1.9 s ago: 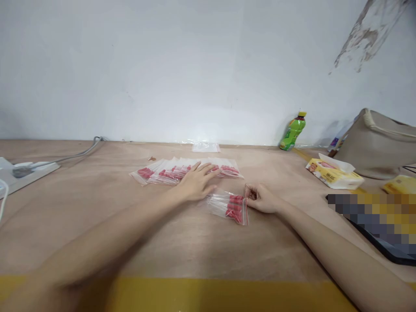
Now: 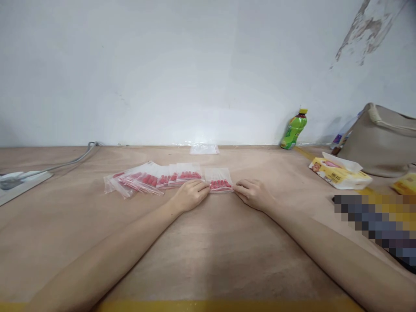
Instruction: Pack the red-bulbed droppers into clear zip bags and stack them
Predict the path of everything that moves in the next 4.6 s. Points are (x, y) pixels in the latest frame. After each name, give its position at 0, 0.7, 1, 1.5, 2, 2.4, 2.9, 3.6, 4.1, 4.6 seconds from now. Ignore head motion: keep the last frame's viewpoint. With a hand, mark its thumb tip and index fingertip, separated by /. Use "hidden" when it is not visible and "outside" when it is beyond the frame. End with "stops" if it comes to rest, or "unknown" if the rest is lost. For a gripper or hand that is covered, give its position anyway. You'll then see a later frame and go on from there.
zip bag of red droppers: (219, 179) (218, 177) (219, 176) (222, 178) (224, 179) (223, 178) (263, 174) (269, 176) stops
zip bag of red droppers: (189, 172) (189, 172) (189, 172) (189, 172) (189, 172) (192, 174) (201, 176) (215, 178) stops
left hand: (208, 190)/(210, 191) (224, 189)/(224, 189) (230, 187)/(227, 189) (221, 188)/(220, 189) (211, 185)/(211, 186) (196, 185)/(197, 172) (202, 184)/(206, 180) (214, 189)/(218, 181) (224, 187)/(225, 189) (218, 186)/(217, 188)
right hand: (237, 189)/(233, 191) (233, 189)/(234, 192) (233, 189)/(233, 191) (237, 188)/(239, 191) (241, 188)/(242, 191) (219, 203)/(215, 183) (251, 185)/(256, 179) (228, 186)/(229, 189) (227, 187)/(227, 188) (230, 186)/(231, 189)

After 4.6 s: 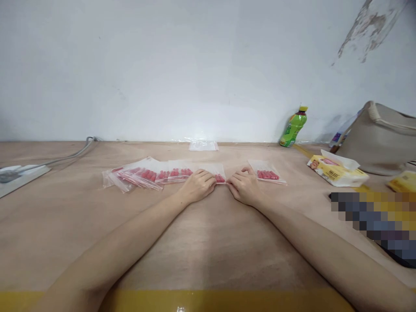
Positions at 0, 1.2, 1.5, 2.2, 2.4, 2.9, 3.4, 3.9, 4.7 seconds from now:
zip bag of red droppers: (213, 173) (241, 164) (258, 170) stops
zip bag of red droppers: (181, 170) (183, 172) (197, 173) (212, 173) (212, 173) (212, 172) (212, 172) (213, 174) (216, 176)
left hand: (216, 182)/(215, 184) (195, 182)/(192, 173) (205, 183)/(206, 176) (205, 186)/(211, 182) (206, 186)/(212, 182) (221, 183)/(225, 182) (221, 181)/(221, 185) (202, 182)/(202, 184) (193, 181)/(184, 174)
right hand: (228, 182)/(230, 185) (255, 171)/(250, 165) (268, 180)/(267, 175) (229, 183)/(224, 181) (228, 181)/(226, 183) (226, 180)/(227, 182) (227, 181)/(227, 183) (229, 180)/(228, 184) (233, 181)/(226, 182)

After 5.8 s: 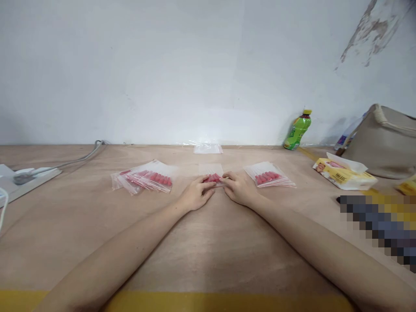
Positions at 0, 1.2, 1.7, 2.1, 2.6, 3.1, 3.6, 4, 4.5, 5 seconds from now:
zip bag of red droppers: (211, 175) (214, 175) (214, 177) (214, 177) (223, 174) (261, 172) stops
zip bag of red droppers: (161, 177) (161, 177) (161, 177) (161, 177) (164, 176) (177, 179) (217, 182) (216, 181) (216, 181) (214, 178)
left hand: (213, 190)/(217, 184) (223, 185)/(222, 188) (209, 186)/(207, 188) (204, 184)/(204, 187) (189, 182)/(187, 172) (192, 190)/(186, 180) (214, 196)/(216, 183) (211, 192)/(215, 183) (214, 193)/(218, 185) (221, 189)/(223, 192)
right hand: (227, 186)/(219, 182) (226, 185)/(226, 186) (229, 184)/(230, 187) (229, 185)/(230, 188) (240, 177)/(234, 177) (274, 182)/(267, 178) (222, 195)/(219, 187) (229, 190)/(224, 190) (227, 189)/(227, 191) (224, 189)/(224, 192)

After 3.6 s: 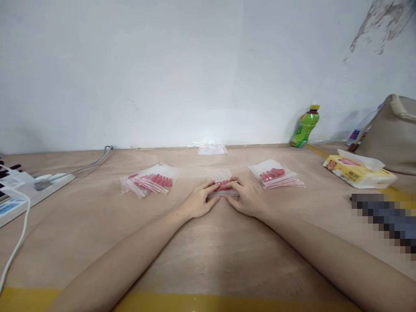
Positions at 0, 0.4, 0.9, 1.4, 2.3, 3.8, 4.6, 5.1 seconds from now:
zip bag of red droppers: (222, 183) (221, 182) (221, 182) (219, 180) (220, 182) (267, 177) stops
zip bag of red droppers: (163, 178) (163, 178) (163, 178) (163, 178) (163, 178) (225, 187) (215, 182) (215, 179)
left hand: (219, 197)/(221, 184) (216, 193)/(220, 184) (220, 194)/(223, 186) (226, 190)/(228, 193) (204, 186)/(206, 192) (227, 202)/(221, 182) (217, 195)/(220, 184) (226, 189)/(227, 190)
right hand: (227, 196)/(224, 188) (234, 191)/(229, 191) (232, 190)/(233, 192) (230, 190)/(230, 193) (235, 188)/(236, 192) (245, 199)/(244, 190) (229, 189)/(228, 191) (230, 188)/(231, 190)

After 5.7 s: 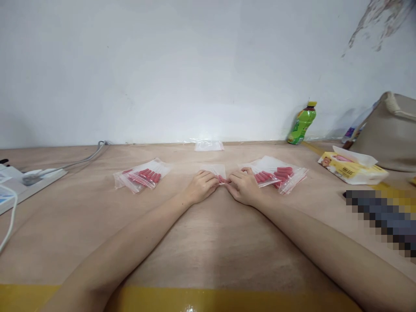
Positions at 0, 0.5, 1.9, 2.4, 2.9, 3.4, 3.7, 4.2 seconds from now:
zip bag of red droppers: (213, 175) (213, 175) (244, 165) (259, 170) stops
zip bag of red droppers: (153, 173) (153, 173) (159, 173) (197, 180) (216, 179) stops
left hand: (220, 184)/(220, 184) (220, 184)/(221, 187) (174, 172)/(163, 171) (207, 183)/(203, 170) (215, 190)/(218, 181) (213, 191)/(216, 181) (209, 187)/(215, 182) (211, 187)/(214, 186)
right hand: (226, 184)/(227, 184) (224, 184)/(223, 186) (256, 167)/(251, 167) (244, 179)/(248, 182) (221, 196)/(218, 184) (228, 187)/(221, 185) (226, 186)/(224, 187) (225, 186)/(224, 189)

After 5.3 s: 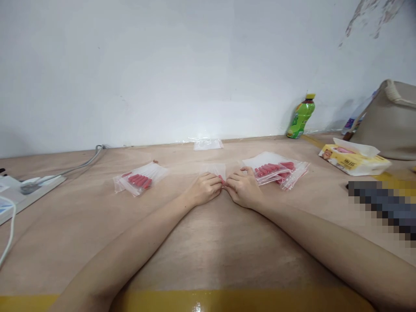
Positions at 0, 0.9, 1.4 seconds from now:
zip bag of red droppers: (214, 175) (214, 176) (253, 167)
left hand: (222, 186)/(222, 189) (195, 187)/(190, 181) (174, 175)/(164, 178)
right hand: (226, 185)/(226, 187) (232, 183)/(229, 185) (267, 173)/(266, 172)

